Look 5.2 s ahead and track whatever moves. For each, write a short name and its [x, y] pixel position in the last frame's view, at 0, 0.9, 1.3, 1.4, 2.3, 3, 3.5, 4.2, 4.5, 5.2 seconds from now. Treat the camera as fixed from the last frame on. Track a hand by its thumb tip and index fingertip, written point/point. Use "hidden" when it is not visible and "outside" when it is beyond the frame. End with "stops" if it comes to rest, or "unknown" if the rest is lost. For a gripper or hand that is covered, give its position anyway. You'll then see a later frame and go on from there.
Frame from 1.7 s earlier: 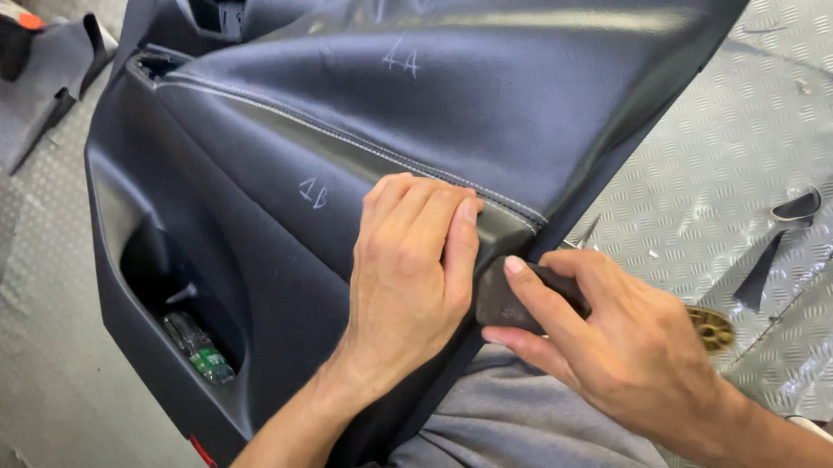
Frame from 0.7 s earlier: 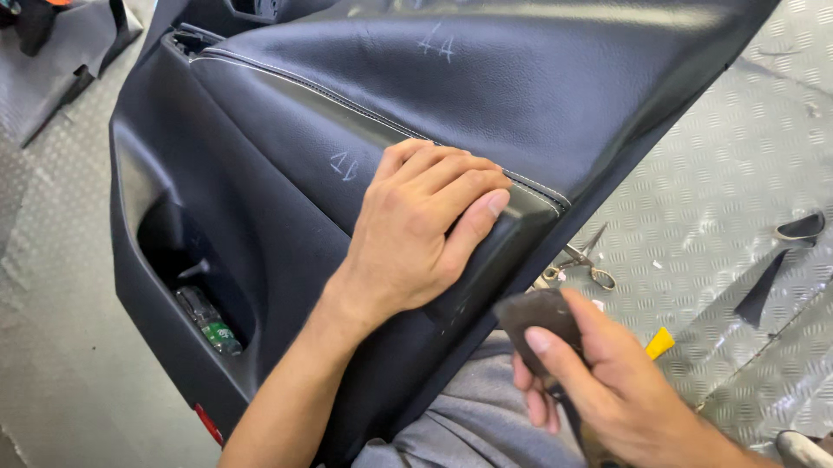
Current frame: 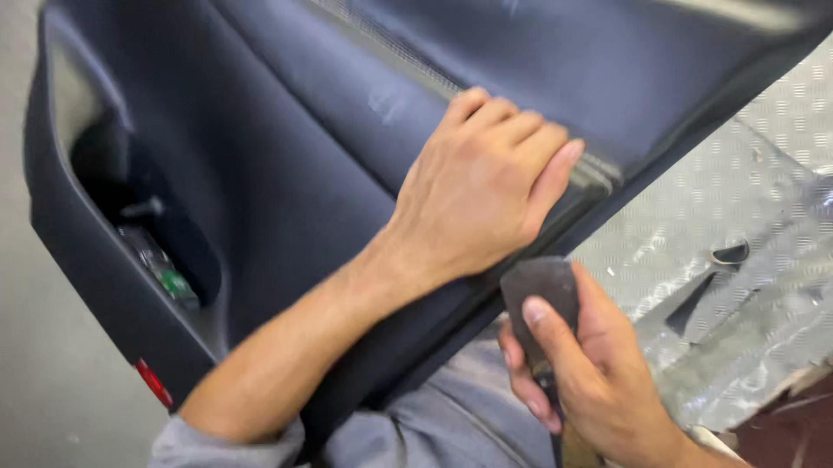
black leather car door panel: [377, 117] [368, 127] [365, 125] [365, 128] [362, 135] [363, 130] [360, 131] [362, 142] [364, 140] [365, 135]
metal scraper with black and yellow handle: [554, 364] [580, 372] [559, 357] [555, 357] [579, 361] [572, 359] [562, 360] [563, 361] [637, 385] [560, 372]
left hand: [575, 158]/[556, 153] [572, 147]/[553, 157] [573, 142]/[550, 151] [570, 138]/[550, 149] [567, 144]/[546, 159] [567, 141]/[547, 156] [567, 142]/[544, 154] [565, 147]/[544, 159] stops
right hand: [536, 309]/[519, 294] [560, 323]/[541, 307] [536, 305]/[525, 296] [532, 300]/[523, 298] [549, 308]/[532, 298] [544, 305]/[527, 295] [536, 304]/[519, 293] [530, 310]/[519, 301] [584, 335]/[578, 306] [533, 320]/[517, 309]

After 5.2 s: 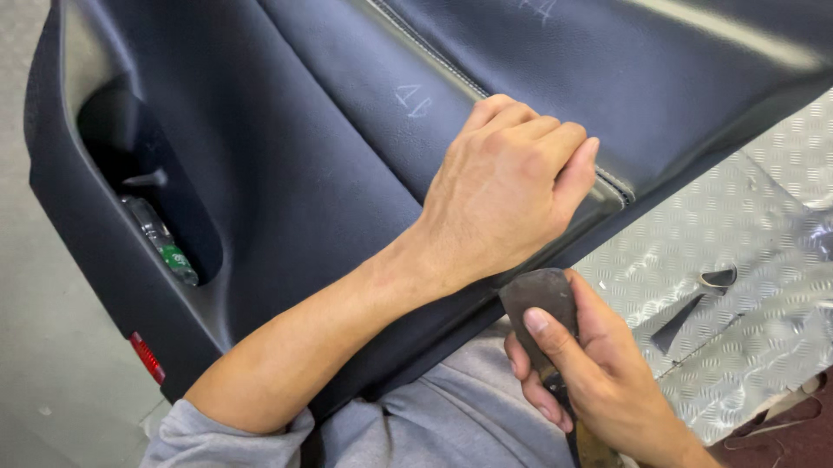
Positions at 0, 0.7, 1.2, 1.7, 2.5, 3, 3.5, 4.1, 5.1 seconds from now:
black leather car door panel: [391, 117] [364, 139] [367, 145] [374, 141] [376, 137] [378, 135] [375, 136] [395, 128] [397, 132]
metal scraper with black and yellow handle: [557, 367] [635, 386] [599, 369] [558, 367] [565, 367] [563, 364] [564, 367] [575, 308] [564, 356]
left hand: [596, 151]/[570, 165] [550, 234]/[556, 189] [480, 295]/[491, 211] [494, 294]/[489, 227] [488, 294]/[496, 229] [489, 292]/[496, 229] [491, 292]/[496, 230] [337, 77]/[320, 56] outside
right hand: [535, 315]/[519, 305] [601, 356]/[595, 323] [577, 331]/[566, 308] [537, 317]/[526, 301] [545, 316]/[533, 300] [542, 316]/[527, 300] [541, 314]/[527, 297] [560, 293]/[555, 267] [546, 321]/[539, 275]

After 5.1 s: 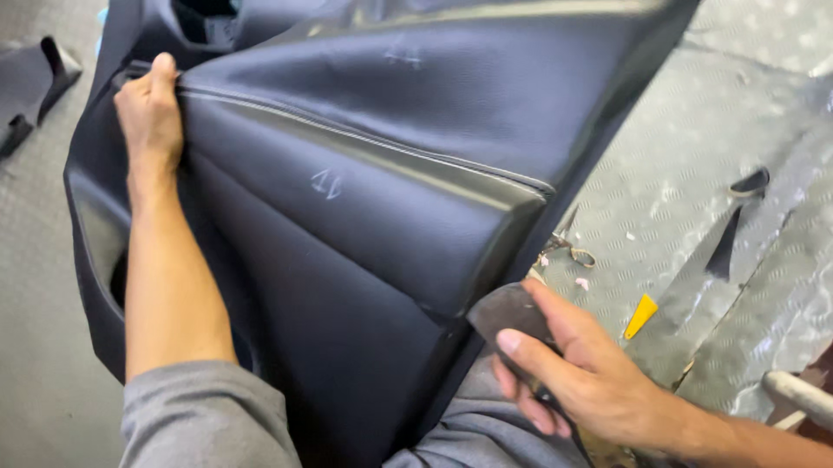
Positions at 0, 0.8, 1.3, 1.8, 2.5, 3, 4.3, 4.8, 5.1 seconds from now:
black leather car door panel: [345, 195] [343, 195] [344, 199] [333, 190] [292, 272] [299, 280] [298, 301] [298, 303] [295, 307]
metal scraper with black and yellow handle: [540, 364] [537, 368] [529, 361] [525, 349] [498, 338] [459, 304] [428, 333] [454, 359] [425, 365]
left hand: [162, 59]/[173, 74] [162, 55]/[180, 76] [169, 53]/[179, 77] [145, 58]/[159, 61] [261, 328]/[218, 313] [264, 340]/[245, 318] stops
right hand: [510, 337]/[495, 291] [506, 345]/[485, 326] [498, 345]/[482, 330] [493, 338]/[486, 317] [478, 347]/[471, 311] [474, 336]/[473, 306] [425, 349]/[436, 336] [431, 322]/[425, 322] [399, 335]/[410, 342]

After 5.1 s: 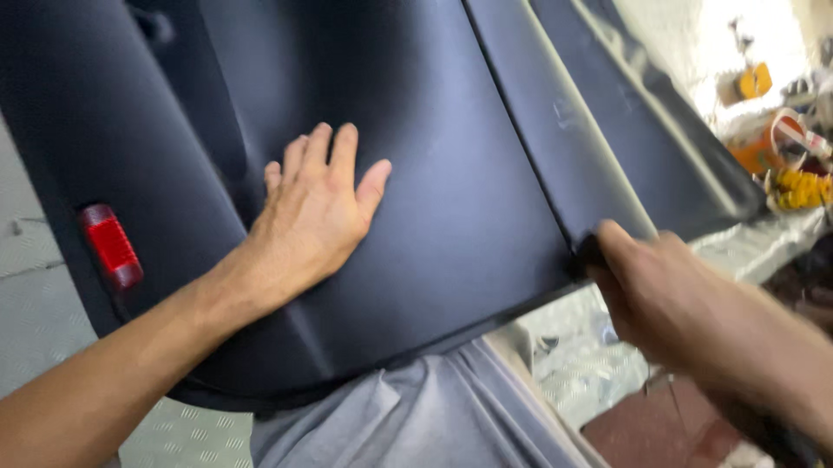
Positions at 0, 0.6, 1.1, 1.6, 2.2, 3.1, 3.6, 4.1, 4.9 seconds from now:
black leather car door panel: [416, 169] [422, 172] [421, 163] [430, 157] [431, 145] [565, 110] [665, 132] [624, 119] [627, 122]
metal scraper with black and yellow handle: [638, 309] [599, 276] [668, 293] [622, 286] [609, 311] [594, 341] [575, 336] [577, 334] [573, 327]
left hand: [385, 176]/[348, 128] [384, 180]/[347, 136] [380, 175]/[343, 127] [382, 169]/[347, 123] [387, 171]/[351, 122] [569, 301]/[600, 272] [607, 303]/[624, 288] [592, 219]/[603, 203] [595, 302]/[615, 287]
right hand: [603, 277]/[624, 288] [600, 296]/[624, 291] [611, 252]/[629, 266] [593, 296]/[626, 286] [591, 302]/[593, 281] [581, 311]/[583, 304] [552, 317]/[562, 301] [556, 326]/[588, 300] [550, 321]/[571, 298]

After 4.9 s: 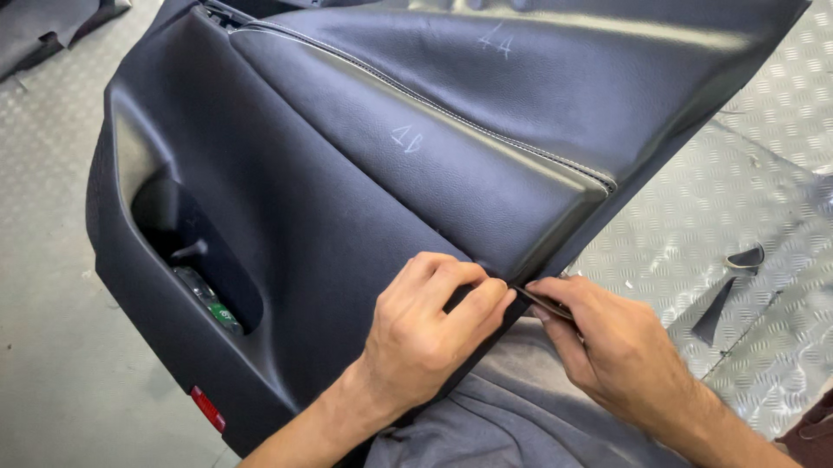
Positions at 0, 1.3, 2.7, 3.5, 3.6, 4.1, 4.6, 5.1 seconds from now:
black leather car door panel: [384, 153] [344, 219] [402, 146] [413, 141] [413, 141] [408, 137] [413, 137] [417, 141]
metal scraper with black and yellow handle: [562, 316] [565, 295] [574, 370] [574, 367] [574, 366] [587, 364] stops
left hand: [507, 301]/[501, 283] [492, 187]/[469, 174] [564, 190]/[542, 137] [575, 184]/[548, 133] [574, 184]/[546, 132] [573, 180]/[546, 128] [571, 181]/[547, 132] [577, 182]/[554, 132]
right hand: [536, 319]/[538, 287] [560, 297]/[538, 267] [553, 310]/[539, 294] [562, 305]/[547, 293] [559, 305]/[547, 295] [555, 298]/[551, 295] stops

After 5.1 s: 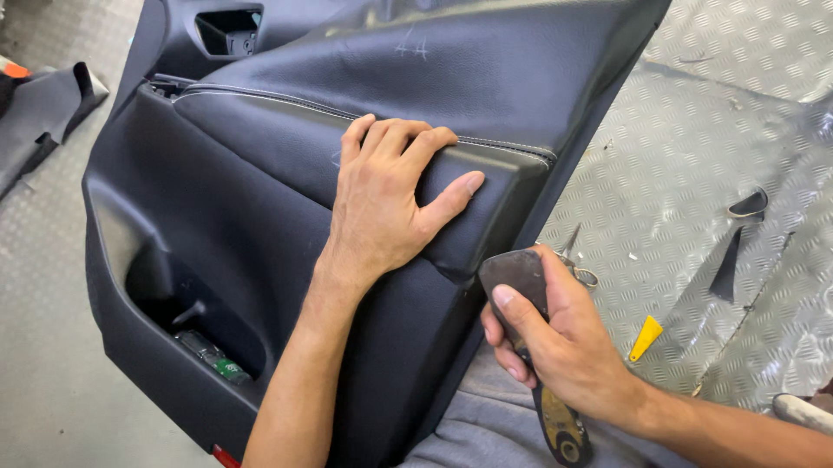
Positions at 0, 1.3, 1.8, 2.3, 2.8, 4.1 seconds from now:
black leather car door panel: [338, 175] [333, 181] [321, 197] [314, 263] [299, 288] [301, 283]
metal scraper with black and yellow handle: [536, 346] [564, 312] [546, 304] [525, 302] [512, 293] [517, 294]
left hand: [476, 179]/[448, 137] [461, 313]/[448, 277] [443, 292]/[433, 278] [458, 271]/[423, 248] [443, 304]/[416, 279] [420, 301]/[402, 296]
right hand: [499, 292]/[497, 284] [527, 287]/[521, 268] [509, 283]/[507, 262] [491, 276]/[501, 253] [468, 280]/[491, 247] [487, 284]/[490, 255]

